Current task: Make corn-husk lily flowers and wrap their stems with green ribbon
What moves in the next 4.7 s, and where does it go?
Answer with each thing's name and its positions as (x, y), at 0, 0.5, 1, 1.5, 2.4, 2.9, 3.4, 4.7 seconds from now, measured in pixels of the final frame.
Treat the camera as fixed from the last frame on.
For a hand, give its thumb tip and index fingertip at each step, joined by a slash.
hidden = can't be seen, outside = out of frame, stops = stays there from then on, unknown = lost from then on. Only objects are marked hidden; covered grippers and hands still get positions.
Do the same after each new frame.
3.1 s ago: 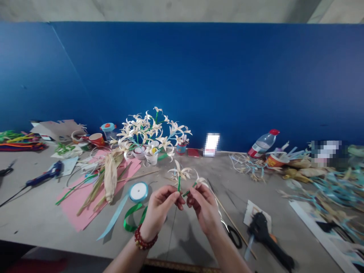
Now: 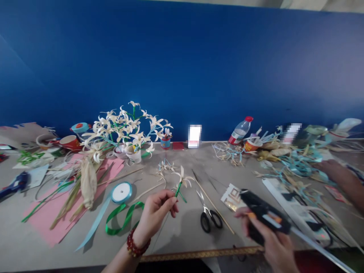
large corn-husk lily with long green stem: (181, 180) (184, 182) (183, 182) (183, 182) (180, 182) (169, 179) (128, 176) (147, 182)
black hot glue gun: (263, 215) (204, 219) (202, 218) (201, 218) (215, 206) (248, 206) (239, 201) (246, 207)
green satin ribbon strip: (123, 218) (123, 218) (123, 218) (123, 218) (123, 218) (123, 218) (123, 218) (132, 239)
left hand: (177, 197)/(177, 205) (179, 198)/(180, 206) (178, 199)/(179, 205) (178, 199)/(179, 205) (175, 198)/(174, 208) (163, 197)/(166, 202) (125, 198)/(127, 198) (140, 201)/(142, 207)
right hand: (240, 215)/(228, 217) (198, 221)/(194, 223) (196, 220)/(196, 226) (196, 220)/(196, 227) (210, 209)/(211, 204) (252, 212)/(251, 205) (237, 205)/(241, 205) (157, 208)/(158, 198)

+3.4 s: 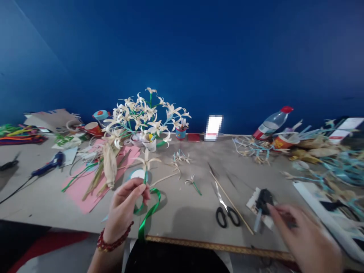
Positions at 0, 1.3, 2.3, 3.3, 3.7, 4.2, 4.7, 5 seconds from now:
large corn-husk lily with long green stem: (146, 165) (164, 172) (183, 169) (184, 171) (184, 171) (185, 171) (186, 171) (188, 174)
black hot glue gun: (266, 203) (275, 212) stops
green satin ribbon strip: (151, 212) (165, 224) (184, 218) (178, 203) (178, 205) (180, 204) (181, 202) (183, 201)
left hand: (144, 185)/(146, 185) (158, 190)/(160, 195) (179, 187)/(180, 193) (182, 189)/(183, 197) (182, 191)/(184, 198) (182, 191)/(184, 198) stops
right hand: (262, 207)/(266, 207) (176, 200)/(176, 189) (188, 193)/(190, 194) (186, 188)/(192, 192) (187, 188)/(192, 195) (187, 187)/(193, 188) (187, 192)/(188, 192) (187, 191)/(187, 192)

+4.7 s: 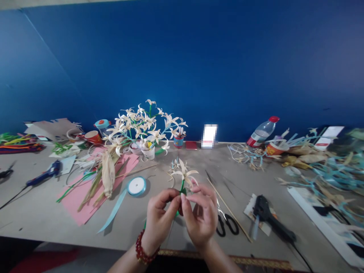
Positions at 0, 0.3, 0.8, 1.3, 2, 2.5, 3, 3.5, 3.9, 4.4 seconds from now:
large corn-husk lily with long green stem: (184, 177) (186, 180) (189, 184) (188, 183) (187, 181) (193, 186) (192, 186) (189, 185) (189, 184) (186, 182)
green satin ribbon strip: (180, 207) (182, 207) (172, 209) (182, 209) (176, 221) (187, 219) (186, 216) (184, 215) (184, 213) (182, 211)
left hand: (180, 196)/(183, 203) (179, 198)/(184, 201) (178, 202)/(185, 201) (180, 201)/(187, 202) (183, 200)/(184, 208) (184, 206)/(182, 212) (183, 206)/(181, 212) (180, 203)/(179, 210) stops
right hand: (185, 197)/(186, 197) (185, 197)/(185, 197) (186, 196)/(187, 198) (186, 198)/(187, 199) (186, 199)/(186, 190) (192, 210)/(184, 202) (192, 208)/(185, 204) (188, 204)/(184, 200) (185, 200)/(186, 200) (183, 200)/(184, 201)

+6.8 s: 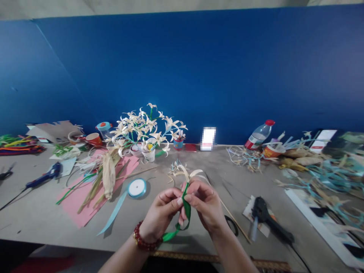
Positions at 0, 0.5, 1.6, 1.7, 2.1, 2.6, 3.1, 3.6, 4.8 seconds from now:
large corn-husk lily with long green stem: (188, 180) (187, 181) (191, 180) (191, 180) (185, 180) (187, 179) (186, 180) (186, 179) (195, 184)
black hot glue gun: (269, 218) (269, 218) (269, 218) (269, 218) (269, 218) (269, 218) (269, 218) (269, 218) (289, 212)
green satin ribbon strip: (187, 215) (184, 217) (178, 219) (175, 220) (174, 219) (171, 217) (173, 214) (174, 214) (184, 214)
left hand: (183, 198)/(184, 202) (180, 202)/(181, 207) (185, 198)/(182, 199) (183, 198)/(182, 195) (177, 192)/(180, 190) (180, 194)/(179, 196) (179, 193)/(178, 199) (180, 193)/(178, 199) (190, 196)/(188, 200)
right hand: (186, 196)/(189, 197) (183, 201)/(185, 199) (184, 195)/(187, 194) (184, 194)/(187, 195) (180, 195)/(183, 196) (182, 194)/(186, 193) (183, 195)/(186, 193) (195, 197)/(191, 197) (286, 217)/(284, 210)

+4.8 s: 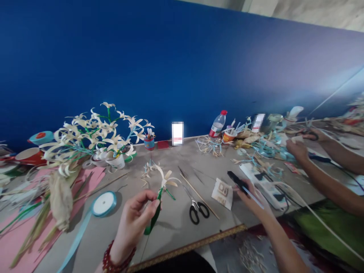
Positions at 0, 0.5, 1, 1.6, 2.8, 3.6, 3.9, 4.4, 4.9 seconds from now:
large corn-husk lily with long green stem: (163, 184) (166, 178) (167, 178) (166, 179) (165, 178) (161, 180) (161, 177) (154, 178) (153, 179)
black hot glue gun: (241, 185) (203, 217) (185, 212) (183, 213) (189, 208) (232, 195) (232, 198) stops
green satin ribbon strip: (153, 220) (154, 216) (154, 217) (153, 219) (152, 217) (151, 218) (151, 215) (144, 219) (142, 219)
left hand: (158, 199)/(157, 203) (161, 194)/(159, 200) (160, 195)/(159, 200) (158, 196)/(158, 201) (158, 195)/(158, 201) (154, 196)/(154, 202) (154, 195)/(154, 201) (148, 198)/(149, 201) (145, 197)/(148, 200)
right hand: (240, 189)/(239, 183) (198, 218)/(196, 207) (184, 214)/(180, 207) (182, 214)/(180, 211) (188, 212)/(185, 206) (234, 200)/(233, 193) (218, 195)/(217, 189) (156, 205)/(155, 203) (148, 203)/(151, 202)

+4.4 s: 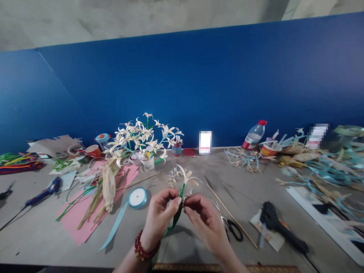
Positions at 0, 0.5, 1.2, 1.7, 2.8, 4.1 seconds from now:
large corn-husk lily with long green stem: (185, 180) (184, 182) (181, 181) (182, 182) (175, 175) (178, 178)
green satin ribbon strip: (176, 217) (174, 215) (175, 215) (175, 216) (174, 214) (165, 224)
left hand: (180, 198)/(180, 201) (177, 197)/(180, 200) (176, 196)/(178, 200) (177, 197)/(178, 202) (173, 190)/(173, 192) (177, 188)/(175, 189)
right hand: (187, 206)/(186, 205) (180, 203)/(182, 203) (179, 203)/(181, 208) (182, 200)/(183, 200) (176, 197)/(178, 200) (176, 196)/(179, 197)

